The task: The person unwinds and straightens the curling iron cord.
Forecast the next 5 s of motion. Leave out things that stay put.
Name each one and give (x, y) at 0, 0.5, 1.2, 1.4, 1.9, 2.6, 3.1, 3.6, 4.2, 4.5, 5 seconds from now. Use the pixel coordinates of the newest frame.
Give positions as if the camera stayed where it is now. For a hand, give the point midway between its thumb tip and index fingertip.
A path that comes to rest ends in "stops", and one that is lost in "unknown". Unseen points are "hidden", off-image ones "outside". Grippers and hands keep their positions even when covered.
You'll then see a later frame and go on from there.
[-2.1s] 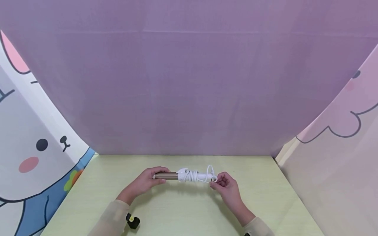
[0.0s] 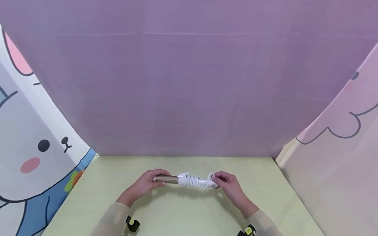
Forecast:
white and gold curling iron with cord: (185, 180) (184, 180) (183, 182) (183, 181) (181, 172) (178, 171) (180, 178) (176, 170) (173, 164) (173, 166) (173, 168)
left hand: (167, 181) (168, 180) (167, 181) (167, 181) (163, 174) (161, 174) (163, 178) (160, 172) stops
right hand: (211, 179) (211, 177) (212, 172) (213, 172) (213, 177) (212, 182) (217, 174) (219, 175) (219, 181) (222, 178) (222, 178)

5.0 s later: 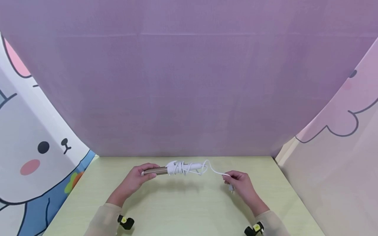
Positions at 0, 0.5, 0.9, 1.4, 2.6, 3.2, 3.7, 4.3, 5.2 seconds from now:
white and gold curling iron with cord: (173, 168) (173, 168) (171, 167) (172, 169) (174, 172) (171, 168) (173, 175) (172, 169) (175, 183)
left hand: (157, 172) (156, 171) (155, 171) (156, 172) (156, 175) (155, 171) (156, 176) (155, 173) (158, 182)
right hand: (222, 177) (221, 181) (217, 179) (215, 175) (208, 170) (205, 185) (209, 173) (208, 186) (211, 173)

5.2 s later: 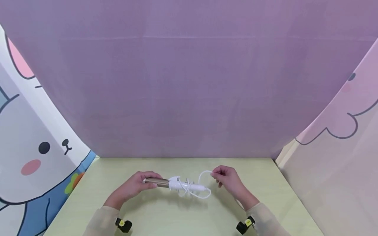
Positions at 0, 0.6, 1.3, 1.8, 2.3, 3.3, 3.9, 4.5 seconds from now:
white and gold curling iron with cord: (175, 184) (173, 180) (166, 166) (166, 166) (166, 166) (167, 166) (166, 166) (168, 174)
left hand: (158, 182) (156, 180) (150, 171) (150, 170) (149, 170) (150, 170) (150, 171) (151, 176)
right hand: (211, 175) (215, 168) (215, 184) (219, 186) (221, 186) (193, 186) (189, 189) (195, 180)

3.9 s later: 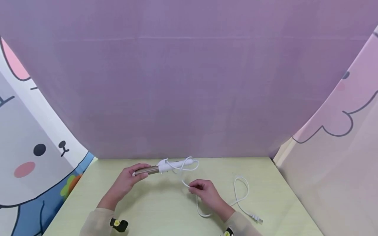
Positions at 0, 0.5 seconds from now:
right hand: (187, 189) (193, 180)

